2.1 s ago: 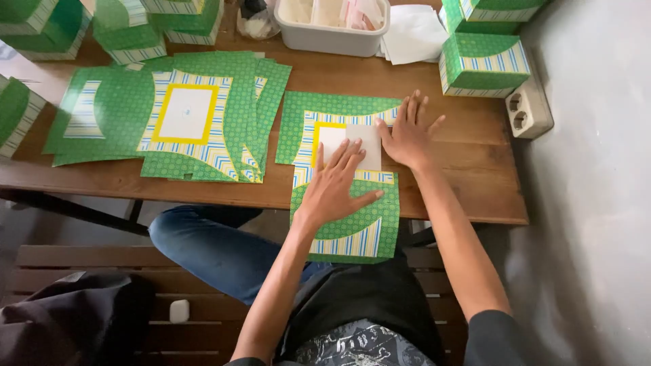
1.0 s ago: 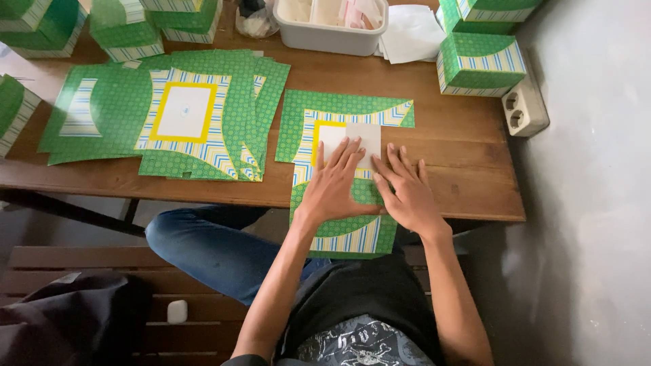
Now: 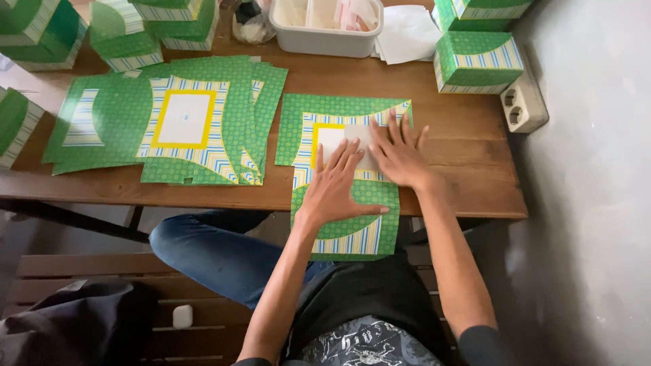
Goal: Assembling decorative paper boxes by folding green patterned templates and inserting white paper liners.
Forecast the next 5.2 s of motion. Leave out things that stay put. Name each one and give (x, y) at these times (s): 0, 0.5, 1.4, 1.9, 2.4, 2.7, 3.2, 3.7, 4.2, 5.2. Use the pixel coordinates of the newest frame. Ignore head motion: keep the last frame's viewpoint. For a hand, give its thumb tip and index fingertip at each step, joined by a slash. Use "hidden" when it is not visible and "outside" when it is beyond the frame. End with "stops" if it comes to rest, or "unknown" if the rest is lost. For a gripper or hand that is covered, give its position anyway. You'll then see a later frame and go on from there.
left hand: (392, 214)/(365, 153) (390, 214)/(363, 154) (392, 213)/(365, 152) (391, 213)/(364, 153) (389, 213)/(362, 154) (379, 214)/(364, 154) (307, 168)/(272, 144) (310, 160)/(275, 148) (294, 174)/(276, 147) (310, 161)/(275, 147)
right hand: (372, 144)/(372, 121) (383, 194)/(375, 172) (370, 136)/(371, 116) (371, 162)/(369, 139) (377, 186)/(373, 165) (370, 161)/(372, 144) (360, 155)/(366, 128) stops

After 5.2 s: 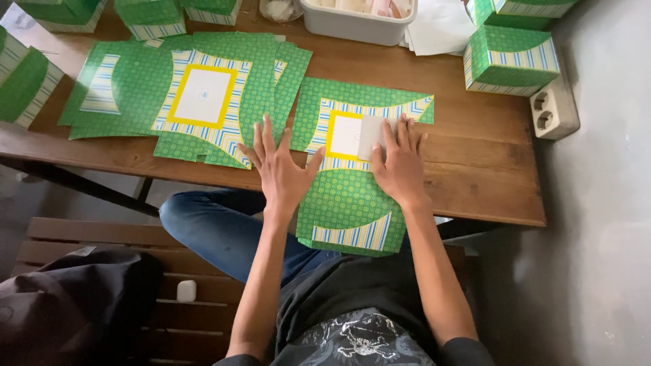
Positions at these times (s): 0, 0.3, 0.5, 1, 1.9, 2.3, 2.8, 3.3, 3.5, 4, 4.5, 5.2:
left hand: (328, 150)/(292, 133) (318, 153)/(294, 132) (304, 161)/(292, 130) (311, 149)/(295, 141) (338, 172)/(343, 155) (343, 160)/(338, 141) (351, 126)/(341, 108) (360, 160)/(339, 135) (367, 185)/(339, 155) (350, 157)/(330, 137) (361, 130)/(331, 112) (345, 167)/(338, 149)
right hand: (376, 148)/(384, 122) (376, 147)/(384, 122) (375, 147)/(384, 122) (375, 147)/(384, 122) (357, 149)/(356, 126) (353, 154)/(352, 132) stops

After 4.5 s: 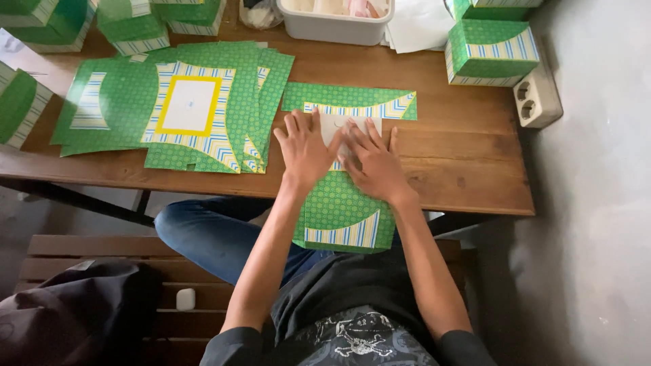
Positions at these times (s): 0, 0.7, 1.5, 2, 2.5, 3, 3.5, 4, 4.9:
green patterned box template: (347, 170) (347, 169) (344, 169) (345, 170) (346, 169) (346, 171) (346, 171) (352, 162) (276, 108)
left hand: (345, 130)/(316, 114) (328, 167)/(323, 150) (332, 121)/(319, 102) (331, 155)/(321, 139) (333, 165)/(320, 146) (337, 134)/(321, 112) (326, 160)/(316, 119) (319, 135)/(316, 130) (203, 64)/(204, 62)
right hand: (340, 158)/(340, 137) (340, 155)/(338, 133) (336, 155)/(336, 133) (338, 156)/(338, 133) (339, 157)/(338, 134) (336, 157)/(338, 134) (367, 150)/(368, 118) (413, 150)/(427, 129) (437, 148)/(435, 130)

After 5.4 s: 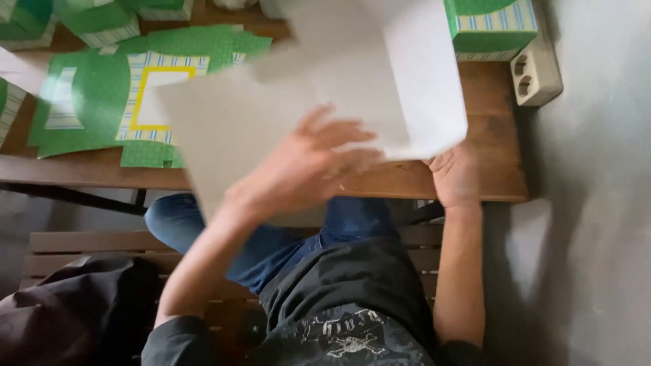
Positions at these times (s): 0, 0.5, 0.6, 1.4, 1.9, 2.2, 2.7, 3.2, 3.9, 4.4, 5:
green patterned box template: (320, 107) (334, 149) (333, 144) (324, 141) (314, 148) (312, 147) (315, 146) stops
left hand: (360, 173)/(386, 154) (368, 197)/(367, 147) (370, 194)/(370, 141) (378, 172)/(371, 130) (378, 157)/(360, 134) (378, 156)/(370, 128) stops
right hand: (449, 133)/(435, 115) (449, 130)/(433, 114) (451, 131)/(429, 118) (396, 155)/(399, 137) (385, 202)/(383, 175) (378, 195)/(381, 167) (379, 141)/(377, 117) (375, 111)/(377, 81) (379, 207)/(382, 173) (379, 179)/(381, 152) (380, 113)/(379, 95)

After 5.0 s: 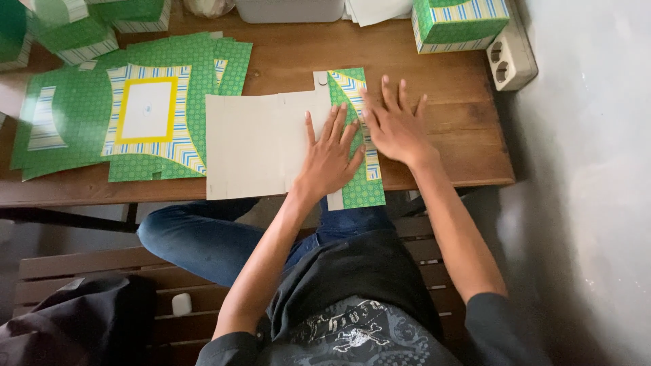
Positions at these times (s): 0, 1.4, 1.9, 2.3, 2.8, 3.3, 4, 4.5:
right hand: (364, 109)/(361, 92) (376, 205)/(374, 176) (369, 150)/(367, 129) (364, 106)/(362, 87) (363, 121)/(361, 97) (373, 197)/(374, 169) (366, 145)/(366, 121) (364, 114)/(359, 93)

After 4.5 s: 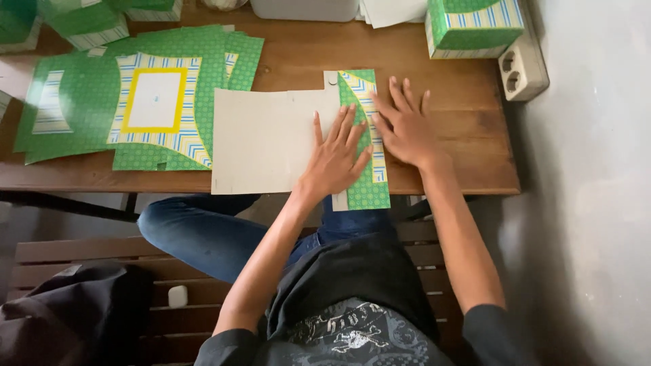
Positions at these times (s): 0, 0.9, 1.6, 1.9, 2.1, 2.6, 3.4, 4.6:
green patterned box template: (310, 141) (303, 142) (325, 149) (328, 161) (317, 183) (281, 136) (301, 145) (297, 143)
left hand: (372, 150)/(366, 126) (245, 205)/(230, 175) (231, 202)/(236, 197) (210, 200)/(206, 199) (137, 194)/(122, 200) (159, 90)/(134, 79) (376, 161)/(364, 118) (356, 157)/(358, 128)
right hand: (374, 117)/(369, 95) (380, 141)/(343, 147) (414, 148)/(426, 147) (428, 149)/(438, 144) (465, 148)/(439, 135) (414, 136)/(424, 125) (397, 156)/(404, 114) (369, 190)/(364, 166)

